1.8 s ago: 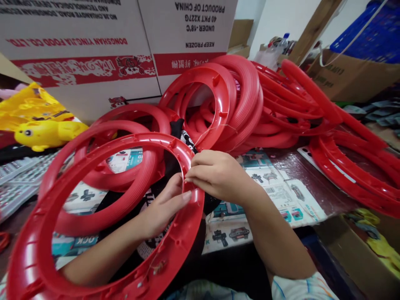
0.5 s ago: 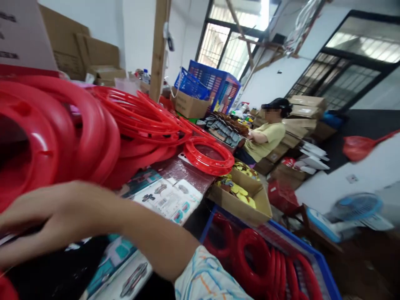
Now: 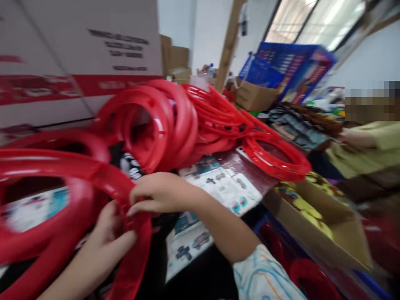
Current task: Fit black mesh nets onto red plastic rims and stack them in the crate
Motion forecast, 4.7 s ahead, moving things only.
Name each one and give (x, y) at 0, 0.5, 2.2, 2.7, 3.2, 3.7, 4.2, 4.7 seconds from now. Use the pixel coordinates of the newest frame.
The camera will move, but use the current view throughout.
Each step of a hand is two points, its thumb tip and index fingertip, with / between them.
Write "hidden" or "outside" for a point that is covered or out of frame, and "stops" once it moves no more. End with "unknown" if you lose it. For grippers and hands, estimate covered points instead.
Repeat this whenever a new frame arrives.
red plastic rim: (53, 238) outside outside (41, 246) (84, 226) outside outside outside
right hand: (123, 214)/(134, 210) (128, 186)/(137, 189) (124, 205)/(130, 203) unknown

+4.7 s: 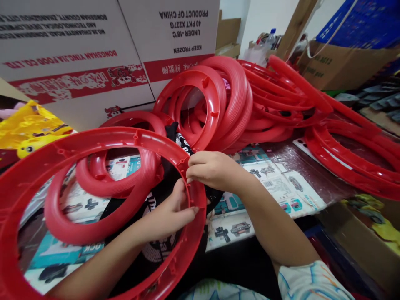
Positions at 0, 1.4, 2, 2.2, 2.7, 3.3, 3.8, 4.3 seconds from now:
red plastic rim: (100, 221) (98, 231) (91, 230) (95, 231) (100, 232) (135, 226) (102, 231) (107, 232)
left hand: (201, 207)/(199, 180) (198, 206)/(194, 176) (195, 188)/(183, 175) (197, 194)/(189, 176) (201, 204)/(194, 177) (201, 178)/(192, 164) (199, 195)/(195, 173) (204, 214)/(206, 194)

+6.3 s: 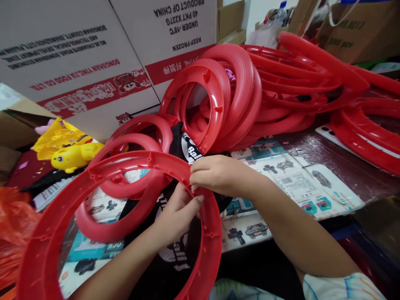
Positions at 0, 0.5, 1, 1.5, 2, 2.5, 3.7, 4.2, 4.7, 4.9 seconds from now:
red plastic rim: (122, 238) (124, 238) (146, 226) (122, 238) (120, 237) (119, 240) (110, 243) (114, 240) (117, 241) (114, 242)
left hand: (206, 194)/(201, 183) (208, 190)/(201, 181) (208, 191)/(208, 178) (208, 203)/(211, 181) (210, 210)/(214, 191) (209, 208)/(211, 191) (207, 207)/(211, 191) (208, 210)/(213, 193) (213, 205)/(210, 187) (200, 188)/(192, 179)

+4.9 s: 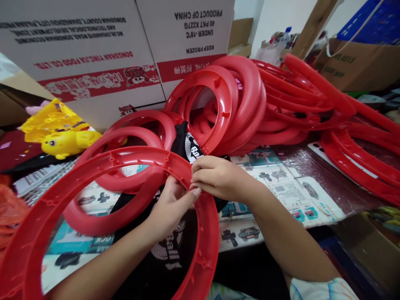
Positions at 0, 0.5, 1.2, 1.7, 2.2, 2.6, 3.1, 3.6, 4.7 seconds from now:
red plastic rim: (112, 233) (106, 231) (102, 225) (109, 225) (109, 227) (114, 232) (116, 231) (109, 232) (114, 235)
left hand: (201, 188)/(193, 178) (204, 197)/(194, 180) (200, 220)/(210, 187) (207, 203)/(202, 179) (200, 206)/(201, 186) (210, 214)/(210, 192) (204, 192)/(202, 180) (205, 202)/(201, 183) (211, 218)/(209, 199)
right hand: (192, 181)/(194, 185) (192, 180)/(194, 186) (196, 186)/(191, 194) (195, 185)/(198, 191) (195, 178)/(195, 184) (197, 178)/(196, 187) (196, 180)/(196, 187) (196, 177)/(196, 183) (197, 181)/(197, 190)

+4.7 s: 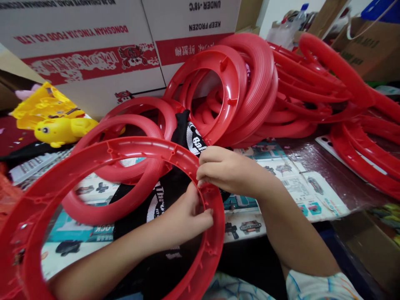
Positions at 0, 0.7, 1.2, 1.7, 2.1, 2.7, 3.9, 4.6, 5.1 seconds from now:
red plastic rim: (114, 227) (117, 229) (109, 216) (111, 221) (111, 225) (107, 227) (119, 234) (103, 228) (113, 227)
left hand: (214, 212)/(212, 192) (211, 183)/(200, 172) (204, 191)/(200, 176) (210, 204)/(210, 176) (214, 206)/(212, 177) (206, 195)/(202, 176) (213, 193)/(209, 177) (207, 210)/(212, 178) (213, 198)/(213, 177)
right hand: (201, 174)/(200, 183) (198, 176)/(201, 182) (200, 172)/(201, 177) (200, 175)/(200, 181) (200, 173)/(199, 179) (199, 171)/(203, 173) (202, 176)/(200, 184) (199, 175)/(197, 183) (202, 178)/(203, 184)

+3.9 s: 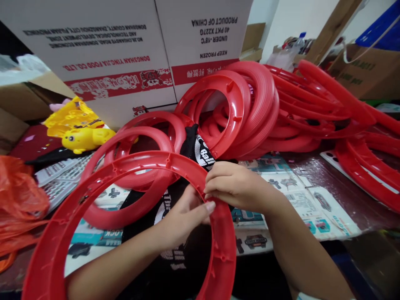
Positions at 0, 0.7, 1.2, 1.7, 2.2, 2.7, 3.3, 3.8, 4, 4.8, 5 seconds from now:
red plastic rim: (132, 238) (118, 231) (127, 231) (125, 227) (125, 227) (124, 230) (124, 228) (128, 229) (131, 231) (140, 225) (143, 218)
left hand: (218, 203)/(214, 188) (212, 220)/(217, 188) (218, 209)/(218, 188) (213, 206)/(213, 186) (221, 221)/(220, 191) (211, 202)/(208, 189) (218, 222)/(222, 201) (222, 230)/(226, 198) (223, 233)/(228, 198) (224, 226)/(224, 198) (215, 204)/(218, 195)
right hand: (208, 186)/(206, 194) (206, 185)/(203, 193) (208, 188)/(209, 195) (207, 184)/(211, 188) (209, 185)/(208, 192) (205, 183)/(210, 187) (210, 183)/(207, 191) (209, 190)/(210, 198) (206, 190)/(212, 197) (208, 191)/(213, 201) (208, 191)/(212, 201)

